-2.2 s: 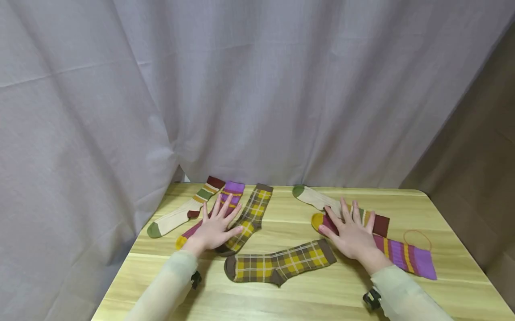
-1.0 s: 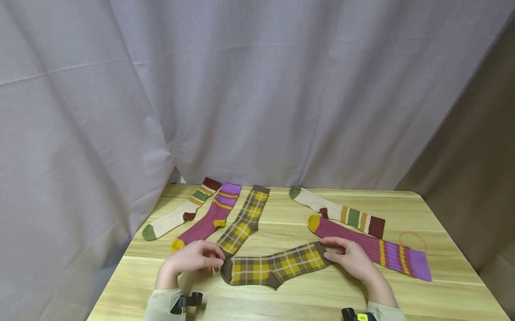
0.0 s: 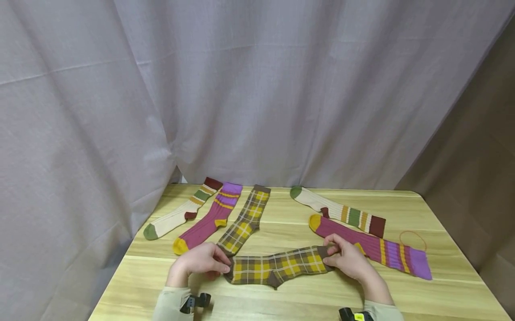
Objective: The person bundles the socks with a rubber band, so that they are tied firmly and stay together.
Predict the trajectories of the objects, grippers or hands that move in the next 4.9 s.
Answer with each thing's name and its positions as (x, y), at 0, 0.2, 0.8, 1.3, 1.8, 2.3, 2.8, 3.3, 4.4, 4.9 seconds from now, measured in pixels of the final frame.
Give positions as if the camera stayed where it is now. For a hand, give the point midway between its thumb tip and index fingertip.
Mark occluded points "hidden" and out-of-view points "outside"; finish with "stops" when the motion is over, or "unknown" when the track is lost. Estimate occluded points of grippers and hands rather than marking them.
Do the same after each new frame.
brown and yellow plaid sock: (277, 267) (276, 267) (286, 272) (291, 274) (291, 274) (290, 273) (289, 275) (280, 279) stops
left hand: (239, 267) (239, 267) (246, 263) (250, 262) (251, 262) (250, 260) (249, 256) (229, 239) (224, 245) (228, 247)
right hand: (331, 252) (333, 254) (343, 264) (349, 268) (351, 268) (351, 268) (351, 267) (311, 233) (265, 214) (266, 218)

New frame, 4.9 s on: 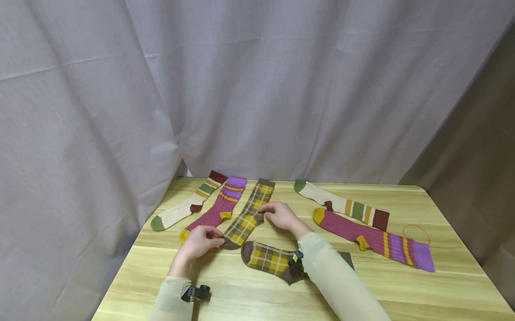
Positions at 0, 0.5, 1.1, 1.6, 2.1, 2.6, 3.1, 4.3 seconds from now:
brown and yellow plaid sock: (252, 213) (253, 214) (258, 219) (258, 220) (257, 220) (255, 223) stops
left hand: (233, 239) (235, 240) (233, 241) (229, 233) (227, 230) (229, 228) (228, 226) (227, 224)
right hand: (271, 211) (272, 212) (279, 210) (292, 200) (294, 198) (300, 201) (298, 202) (296, 203)

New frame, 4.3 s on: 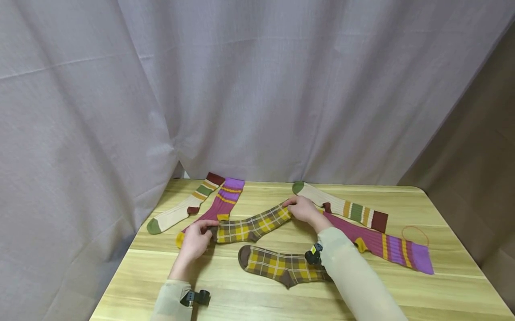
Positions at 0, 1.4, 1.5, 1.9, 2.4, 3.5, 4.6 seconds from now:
brown and yellow plaid sock: (253, 227) (268, 234) (272, 238) (285, 249) (293, 258) (292, 268) (291, 268)
left hand: (224, 226) (235, 220) (238, 222) (250, 230) (258, 238) (259, 246) (251, 249)
right hand: (294, 205) (323, 225) (326, 229) (342, 242) (350, 249) (351, 260) (347, 260)

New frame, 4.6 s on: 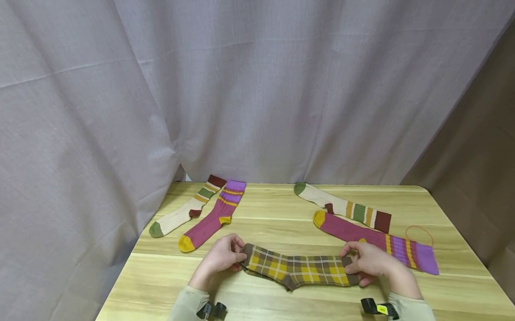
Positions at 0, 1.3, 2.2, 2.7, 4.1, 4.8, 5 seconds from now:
brown and yellow plaid sock: (294, 270) (285, 264) stops
magenta sock with purple striped cuff: (370, 236) (370, 236) (370, 236) (361, 237) (337, 227) (316, 224) (306, 222)
left hand: (254, 252) (244, 253) (245, 250) (251, 232) (268, 225) stops
right hand: (350, 261) (342, 258) (344, 255) (353, 233) (317, 232) (296, 232) (292, 232)

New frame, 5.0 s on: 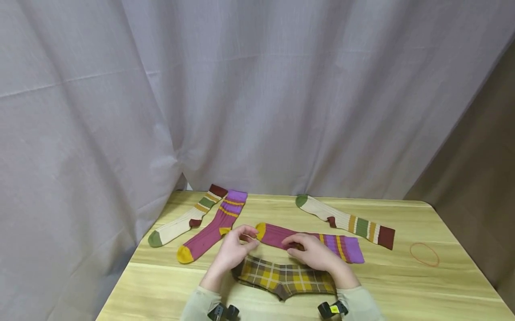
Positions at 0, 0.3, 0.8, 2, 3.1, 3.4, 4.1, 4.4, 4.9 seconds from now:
left hand: (267, 236) (268, 239) (263, 236) (261, 227) (267, 231) (267, 231) (268, 231) (267, 229) (264, 223)
right hand: (293, 244) (297, 240) (333, 234) (361, 248) (360, 247) (359, 246) (358, 245) (357, 241) (356, 234)

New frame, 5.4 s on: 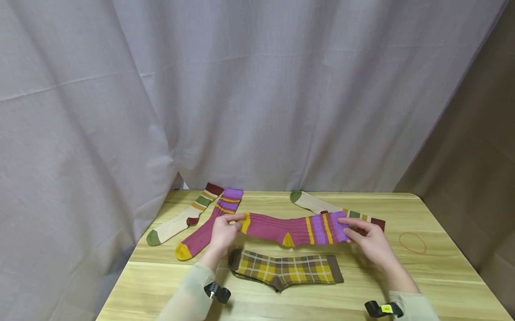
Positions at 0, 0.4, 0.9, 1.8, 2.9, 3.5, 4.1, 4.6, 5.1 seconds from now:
magenta sock with purple striped cuff: (293, 231) (291, 233) (289, 241) (287, 254) (286, 270) stops
left hand: (252, 218) (249, 219) (246, 227) (242, 234) (243, 252) stops
right hand: (349, 223) (349, 226) (347, 231) (348, 243) (344, 257) (343, 262) (342, 257) stops

